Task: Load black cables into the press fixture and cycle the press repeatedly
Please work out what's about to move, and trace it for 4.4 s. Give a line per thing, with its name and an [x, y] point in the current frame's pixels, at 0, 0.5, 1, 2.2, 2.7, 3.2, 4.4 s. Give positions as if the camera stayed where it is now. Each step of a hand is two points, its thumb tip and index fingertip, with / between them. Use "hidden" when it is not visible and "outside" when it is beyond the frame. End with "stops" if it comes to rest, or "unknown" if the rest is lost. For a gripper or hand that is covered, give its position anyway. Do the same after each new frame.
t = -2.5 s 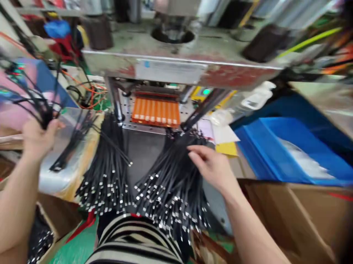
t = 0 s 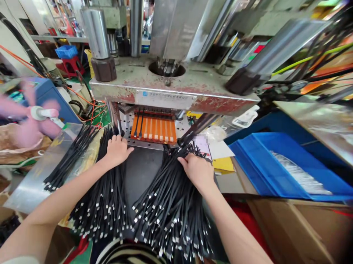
pair of black cables: hidden hidden [151, 161] [150, 126] stops
left hand: [131, 145]/[126, 143] [133, 148]/[131, 150] [165, 132]/[163, 137] [150, 123]/[152, 118] [135, 127]/[134, 124] [103, 128]/[98, 132] [175, 116]/[165, 123]
right hand: [180, 156]/[184, 160] [181, 154]/[180, 151] [153, 145]/[153, 157] [152, 123]/[152, 123] [176, 140]/[180, 139] [182, 154]/[182, 156] [142, 167]/[142, 168]

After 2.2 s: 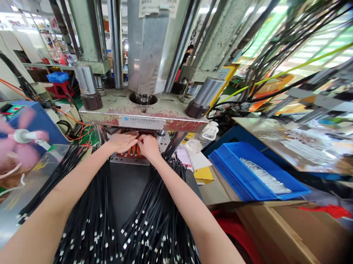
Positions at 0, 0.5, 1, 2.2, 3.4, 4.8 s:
pair of black cables: hidden hidden hidden [137, 160] [147, 141] [144, 145]
left hand: [136, 141]/[138, 136] [122, 146]/[122, 142] [92, 147]/[86, 152] [149, 138]/[143, 143] [147, 147]/[146, 140] [121, 152]/[123, 150]
right hand: [138, 141]/[138, 141] [160, 155]/[164, 155] [165, 168]/[166, 171] [129, 183]/[129, 184] [149, 135]/[145, 132] [172, 170]/[178, 162]

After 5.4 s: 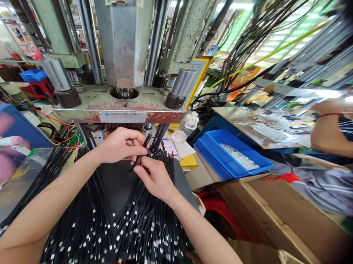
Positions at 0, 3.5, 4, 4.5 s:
pair of black cables: [141, 153] [138, 137] stops
left hand: [152, 154]/[142, 151] outside outside outside

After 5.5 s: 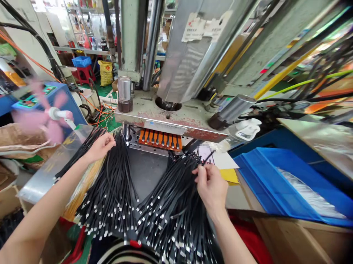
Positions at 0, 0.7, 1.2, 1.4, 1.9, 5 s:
pair of black cables: hidden [156, 150] [123, 161] [122, 162] [121, 163] [131, 173]
left hand: [116, 143]/[115, 143] [175, 151]/[167, 150] [112, 140]/[110, 143] [106, 141]/[104, 145] [104, 142]/[100, 139] [148, 124]/[147, 122]
right hand: [197, 166]/[195, 167] [161, 158]/[157, 164] [146, 182]/[146, 181] [138, 203]/[138, 205] [129, 210]/[129, 208] [174, 129]/[174, 130]

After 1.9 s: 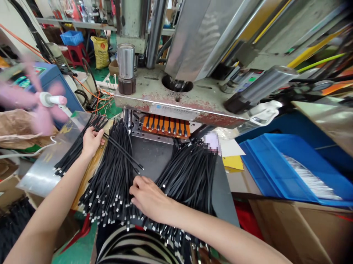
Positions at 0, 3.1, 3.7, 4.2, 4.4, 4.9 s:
pair of black cables: [122, 152] [133, 162] [133, 162] [133, 162] [133, 162] [129, 158]
bundle of black cables: hidden hidden [167, 129] [170, 156] [171, 159] [130, 158]
left hand: [103, 130]/[98, 127] [151, 109]/[149, 107] [171, 117]/[168, 116] [181, 154]/[179, 154] [184, 155]/[179, 156] [132, 168]/[136, 159]
right hand: [133, 199]/[133, 197] [179, 114]/[179, 116] [177, 113]/[175, 115] [182, 144]/[190, 134] [179, 155]/[188, 140] [240, 201]/[248, 204]

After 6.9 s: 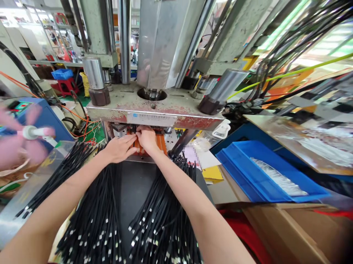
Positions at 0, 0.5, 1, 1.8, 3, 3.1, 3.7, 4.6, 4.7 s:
left hand: [136, 149]/[137, 139] [131, 132]/[132, 130] [119, 154]/[118, 157] [148, 125]/[147, 128] unknown
right hand: [138, 133]/[138, 133] [150, 145]/[151, 144] [175, 166]/[176, 171] [131, 176]/[131, 177] [141, 140]/[143, 140] [142, 139]/[143, 138] [172, 169]/[177, 174] [148, 164]/[146, 155] [149, 162]/[145, 163]

